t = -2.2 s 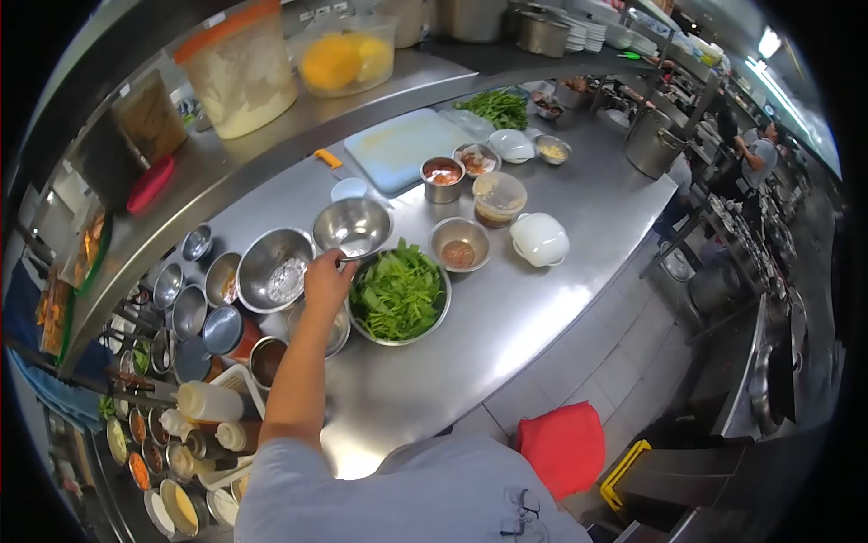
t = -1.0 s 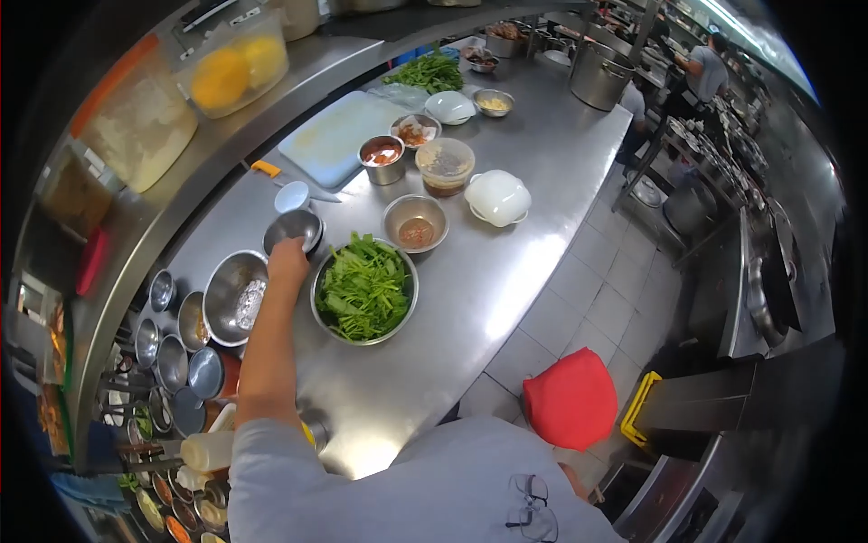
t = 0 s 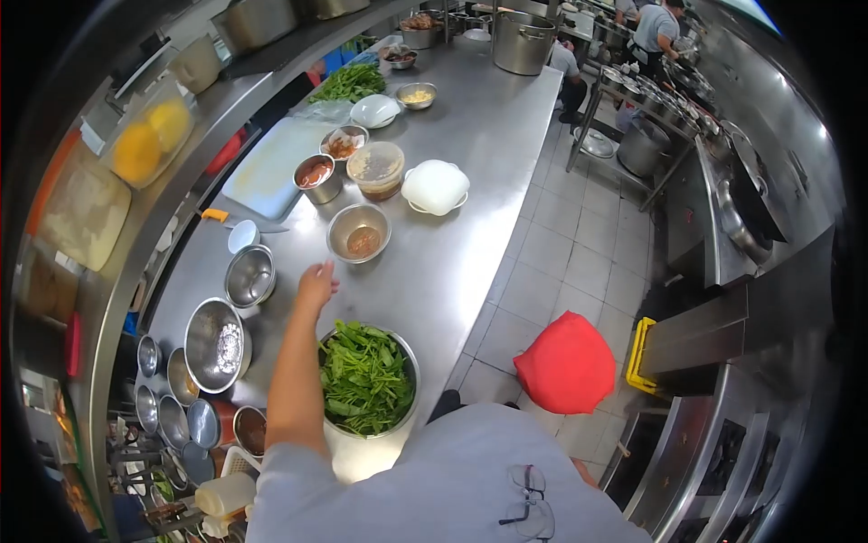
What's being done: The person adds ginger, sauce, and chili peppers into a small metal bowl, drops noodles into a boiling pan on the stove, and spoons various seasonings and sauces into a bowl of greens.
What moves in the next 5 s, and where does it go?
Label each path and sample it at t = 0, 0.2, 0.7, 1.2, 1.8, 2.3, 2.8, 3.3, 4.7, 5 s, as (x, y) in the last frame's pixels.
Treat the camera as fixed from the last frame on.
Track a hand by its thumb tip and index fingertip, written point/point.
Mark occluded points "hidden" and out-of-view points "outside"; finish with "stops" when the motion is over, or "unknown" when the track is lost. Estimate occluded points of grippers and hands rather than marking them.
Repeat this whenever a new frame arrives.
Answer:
steel bowl of leafy greens: (366, 379) (366, 379) (366, 379) (360, 387) (358, 418) stops
small steel bowl with brown sauce: (358, 233) (359, 235) (394, 279) stops
metal spoon: hidden hidden hidden outside outside outside outside (323, 517) outside outside
left hand: (330, 255)/(329, 266) (346, 244)/(346, 253) (332, 348)/(312, 341) outside outside outside outside (311, 526)/(313, 515) outside outside
right hand: (557, 464)/(562, 460) (560, 455)/(565, 452) (552, 421)/(555, 411) (404, 387)/(400, 385) (399, 431)/(397, 418) (395, 428)/(395, 416) (415, 400)/(409, 381) (419, 413)/(411, 386) stops

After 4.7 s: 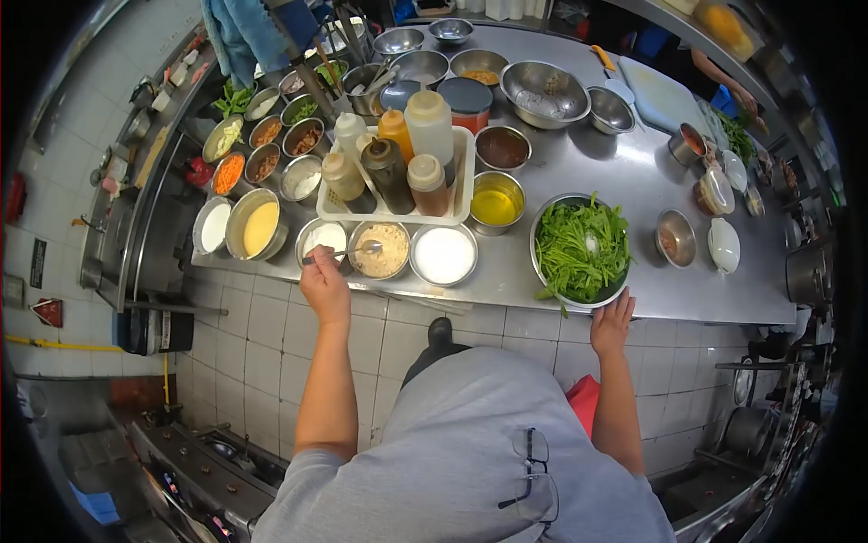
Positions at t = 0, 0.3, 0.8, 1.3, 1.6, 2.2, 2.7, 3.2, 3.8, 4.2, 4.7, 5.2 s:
metal spoon: (346, 252) (345, 256) (343, 251) (415, 233) (514, 204) (356, 247) (379, 236) (381, 194) (294, 180) (284, 184) (257, 201) (256, 210)
left hand: (321, 245)/(332, 250) (323, 247)/(333, 253) (307, 238)/(322, 248) (368, 210)/(384, 222) (493, 209)/(491, 201) (334, 230)/(344, 239) (330, 215)/(348, 229) (361, 197)/(369, 189) (279, 170)/(280, 179) (270, 181)/(281, 183) (244, 201)/(254, 200) (242, 210)/(250, 209)

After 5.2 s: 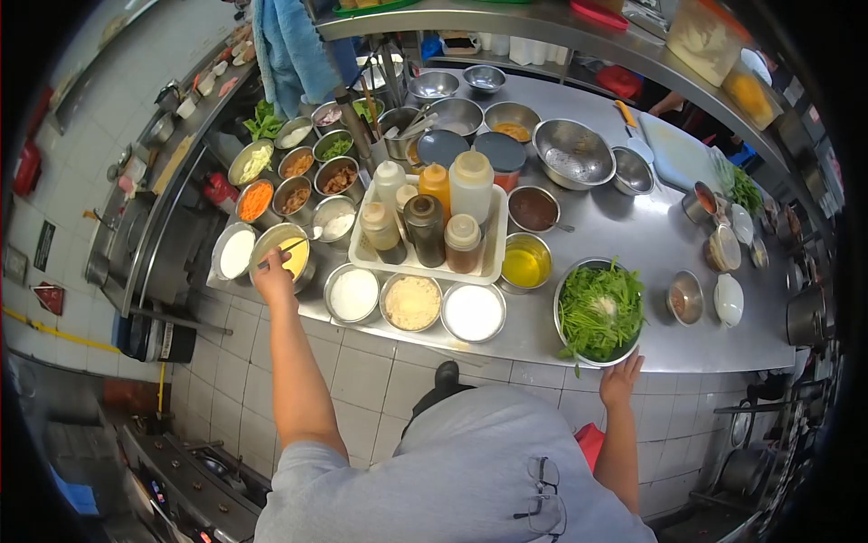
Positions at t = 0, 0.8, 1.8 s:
metal spoon: (289, 248) (335, 202) (345, 240)
left hand: (273, 246)/(281, 246) (293, 214)/(306, 204) (342, 243)/(326, 228)

